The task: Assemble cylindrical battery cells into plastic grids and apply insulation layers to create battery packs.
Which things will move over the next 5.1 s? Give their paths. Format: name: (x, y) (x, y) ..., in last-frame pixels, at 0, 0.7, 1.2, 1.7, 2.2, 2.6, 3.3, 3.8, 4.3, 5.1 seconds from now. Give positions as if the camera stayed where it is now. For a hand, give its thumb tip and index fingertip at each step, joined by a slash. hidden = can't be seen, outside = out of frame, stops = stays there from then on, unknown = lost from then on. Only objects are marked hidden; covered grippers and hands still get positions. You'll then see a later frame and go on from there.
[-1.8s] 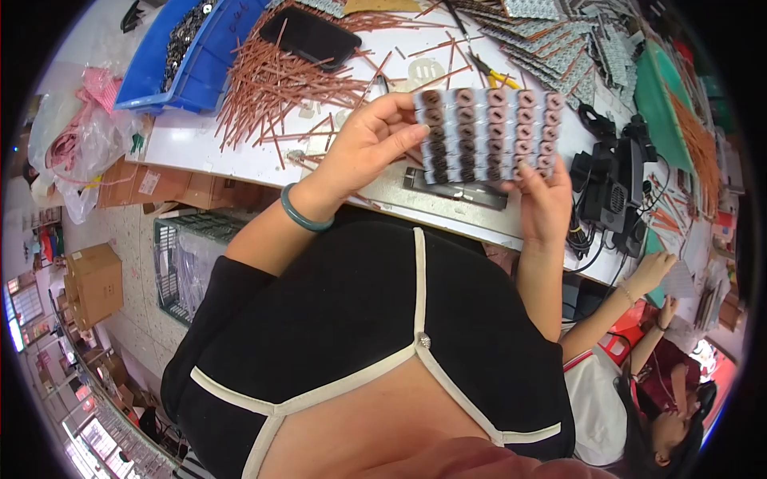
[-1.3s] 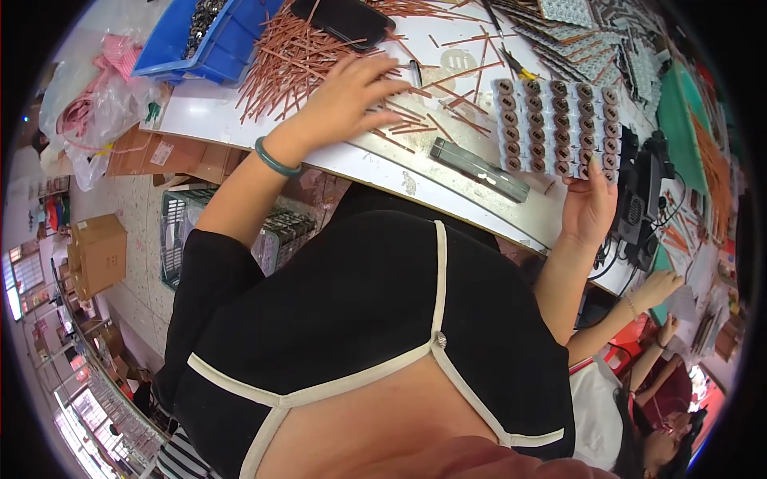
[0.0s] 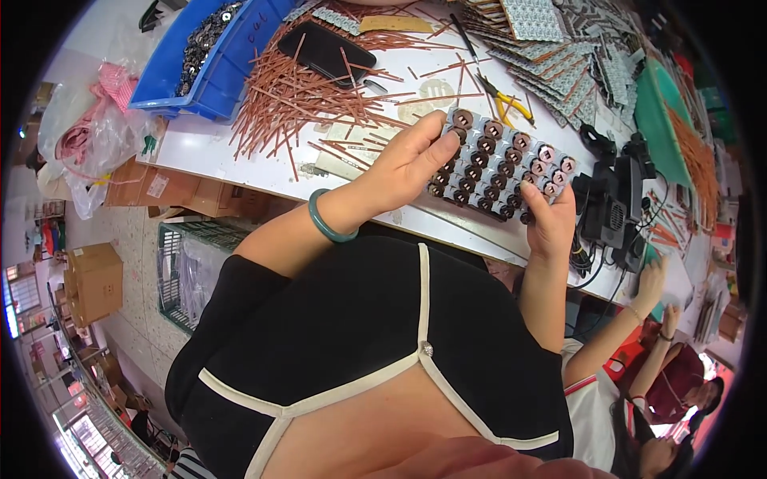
circuit board panel with round metal cells: (499, 165) (475, 181) (473, 186) (462, 186) (469, 154) (464, 150) (469, 105) (479, 109) (466, 129) (477, 144)
left hand: (460, 145)/(473, 139) (444, 127)/(471, 135) (457, 148)/(479, 163) (466, 178)/(469, 160) (475, 153)/(475, 134) (472, 138)/(473, 123) (433, 64)/(489, 81) (434, 50)/(480, 56) (450, 147)/(463, 106) (455, 149)/(465, 122)
right hand: (522, 187)/(531, 163) (492, 188)/(495, 160) (489, 191)/(476, 169) (492, 173)/(475, 164) (494, 151)/(488, 134) (488, 146)/(487, 139) (467, 114)/(486, 98) (471, 116)/(487, 76) (477, 153)/(476, 104) (498, 168)/(507, 135)

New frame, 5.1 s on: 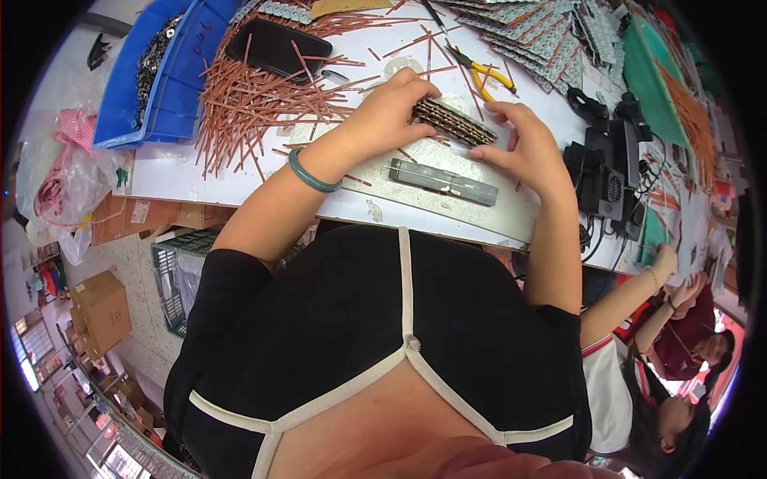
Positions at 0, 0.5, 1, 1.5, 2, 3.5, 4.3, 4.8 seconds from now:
circuit board panel with round metal cells: (455, 122) (455, 119) (452, 118) (460, 116) (472, 166) (527, 85) hidden hidden
circuit board panel with round metal cells: outside outside outside outside outside outside outside (424, 242)
left hand: (431, 131)/(439, 100) (433, 129)/(436, 100) (428, 128)/(437, 100) (428, 128)/(440, 93) (448, 190)/(462, 161) (427, 89)/(441, 103) (441, 142)/(445, 124) (427, 95)/(464, 100)
right hand: (482, 146)/(488, 109) (477, 144)/(479, 113) (474, 142)/(475, 111) (479, 142)/(488, 100) (490, 188)/(499, 114) (576, 71)/(557, 68) outside/(545, 1) (548, 162)/(559, 142)

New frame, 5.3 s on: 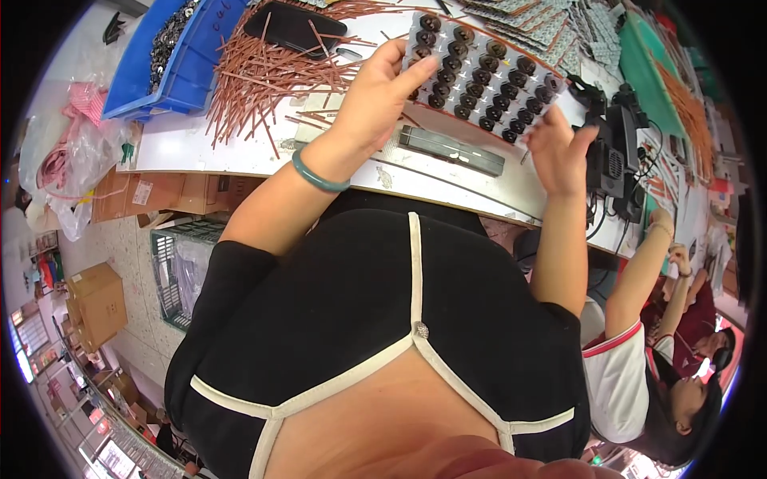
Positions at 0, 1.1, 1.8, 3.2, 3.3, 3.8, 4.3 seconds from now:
circuit board panel with round metal cells: (482, 78) (483, 102) (483, 122) (378, 9) (408, 19) (478, 127) (470, 124)
left hand: (438, 66)/(440, 53) (423, 116)/(420, 60) (415, 125)/(415, 115) (360, 48)/(370, 42) (408, 80)/(410, 62) (424, 138)/(420, 124) (417, 131)/(401, 126)
right hand: (566, 112)/(524, 89) (519, 143)/(521, 137) (506, 159)/(514, 143) (448, 79)/(461, 44) (440, 83)/(444, 51) (520, 157)/(520, 124) (502, 163)/(506, 153)

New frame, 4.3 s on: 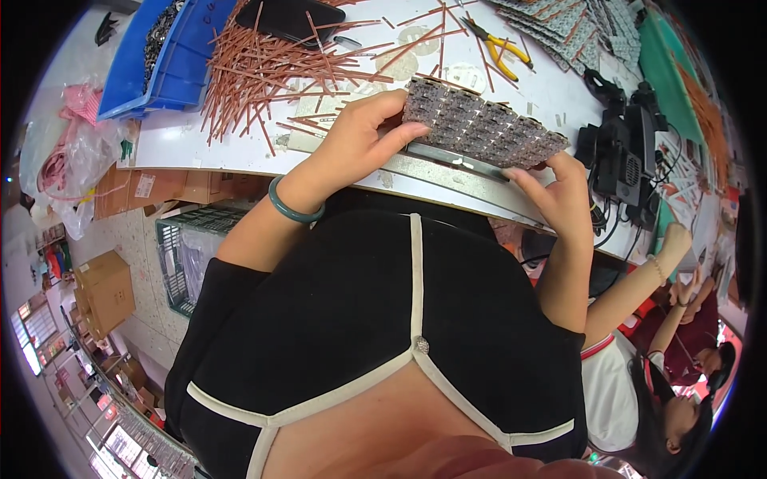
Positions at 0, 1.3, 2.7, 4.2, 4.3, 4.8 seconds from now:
circuit board panel with round metal cells: (482, 125) (468, 29) (465, 108) (434, 85) (437, 77) (456, 84)
left hand: (423, 130)/(405, 124) (458, 115)/(449, 69) (407, 52)/(453, 64) (430, 63)/(446, 53) (421, 55)/(448, 44) (443, 103)/(453, 58)
right hand: (514, 167)/(519, 157) (458, 103)/(469, 52) (487, 122)/(482, 97) (448, 108)/(462, 60) (441, 107)/(462, 52) (473, 105)/(471, 58)

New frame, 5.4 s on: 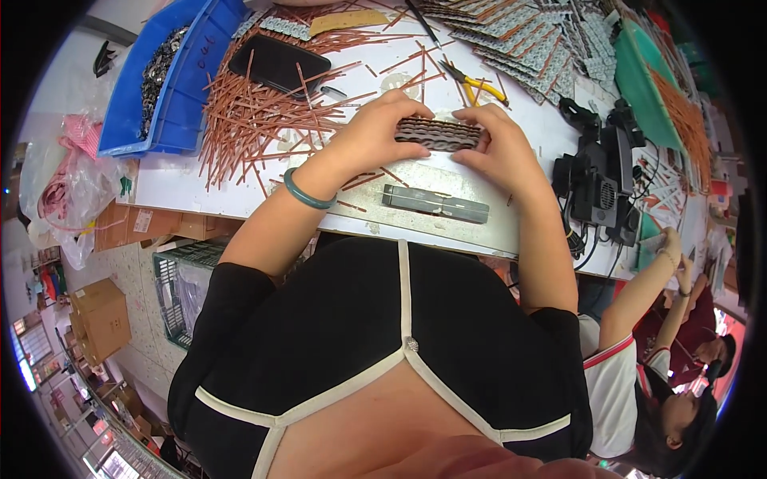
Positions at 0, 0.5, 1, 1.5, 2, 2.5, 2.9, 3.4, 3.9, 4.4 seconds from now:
circuit board panel with round metal cells: (439, 133) (434, 131) (437, 127) (440, 119) (463, 151) (463, 175) (457, 173) (596, 31) hidden hidden
left hand: (419, 150)/(426, 117) (415, 148)/(424, 113) (413, 141)/(423, 111) (415, 136)/(419, 105) (443, 189)/(455, 173) (454, 150)/(474, 192) (452, 142)/(466, 171) (433, 160)/(440, 144) (438, 168)/(440, 149) (430, 135)/(433, 122)
right hand: (464, 158)/(462, 116) (461, 154)/(460, 126) (461, 148)/(460, 120) (465, 140)/(464, 110) (489, 141)/(478, 106) (510, 120)/(470, 140) (499, 130)/(474, 134) (621, 32)/(616, 41) outside outside

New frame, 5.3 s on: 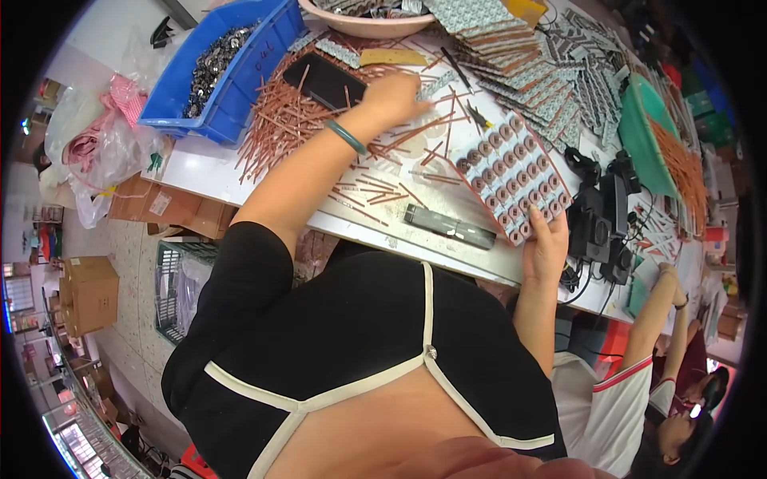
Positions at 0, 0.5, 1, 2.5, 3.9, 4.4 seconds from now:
circuit board panel with round metal cells: (513, 178) (523, 183) (490, 196) (488, 209) (472, 147) (399, 119)
left hand: (428, 102)/(418, 89) outside (438, 199)/(426, 193) (428, 207)/(427, 190) (423, 143)/(432, 136) (354, 128)/(365, 119)
right hand: (532, 209)/(544, 185) (539, 221)/(554, 197) (511, 225)/(520, 204) (500, 233)/(502, 217) (470, 209)/(467, 195) (454, 223)/(459, 204)

